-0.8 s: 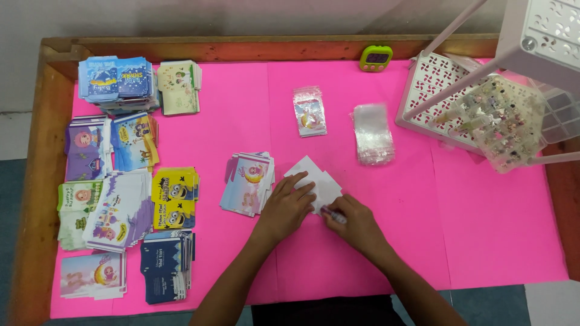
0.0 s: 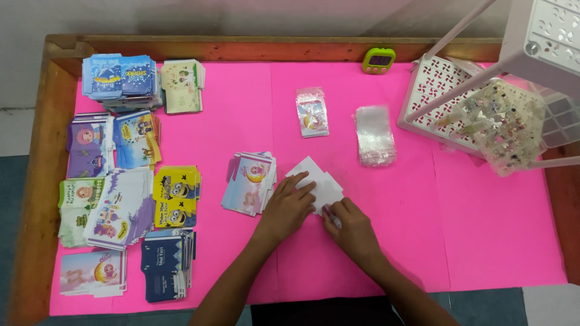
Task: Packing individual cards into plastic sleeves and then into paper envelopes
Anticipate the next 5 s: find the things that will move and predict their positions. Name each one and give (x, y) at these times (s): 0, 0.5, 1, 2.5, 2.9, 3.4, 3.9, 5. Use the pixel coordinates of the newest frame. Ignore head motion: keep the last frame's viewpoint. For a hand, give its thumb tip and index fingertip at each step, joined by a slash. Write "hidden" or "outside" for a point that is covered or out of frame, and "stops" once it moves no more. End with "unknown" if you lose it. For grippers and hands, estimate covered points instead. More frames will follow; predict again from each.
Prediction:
purple glue stick: (333, 218) (332, 222) (331, 184) (421, 165) (411, 160) stops
left hand: (315, 206)/(313, 199) (315, 207)/(315, 198) (314, 208)/(317, 194) (335, 219)/(333, 185) (329, 211)/(329, 193) (324, 203)/(329, 196) (319, 208)/(328, 204) (320, 209)/(327, 206)
right hand: (325, 215)/(331, 215) (323, 222)/(329, 218) (324, 184)/(334, 183) (408, 162)/(421, 158) (420, 173)/(465, 167) (340, 201)/(340, 197) (339, 201)/(341, 197) (338, 204)/(345, 191)

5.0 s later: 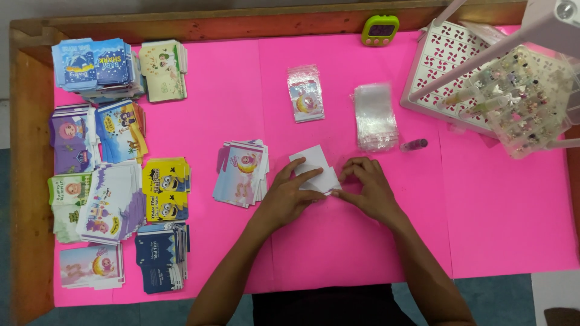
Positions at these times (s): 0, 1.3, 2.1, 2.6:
left hand: (315, 200)/(322, 196) (302, 208)/(320, 194) (301, 207)/(321, 184) (302, 208)/(320, 179)
right hand: (334, 194)/(341, 181) (310, 205)/(322, 217) (342, 194)/(351, 206) (314, 204)/(320, 215)

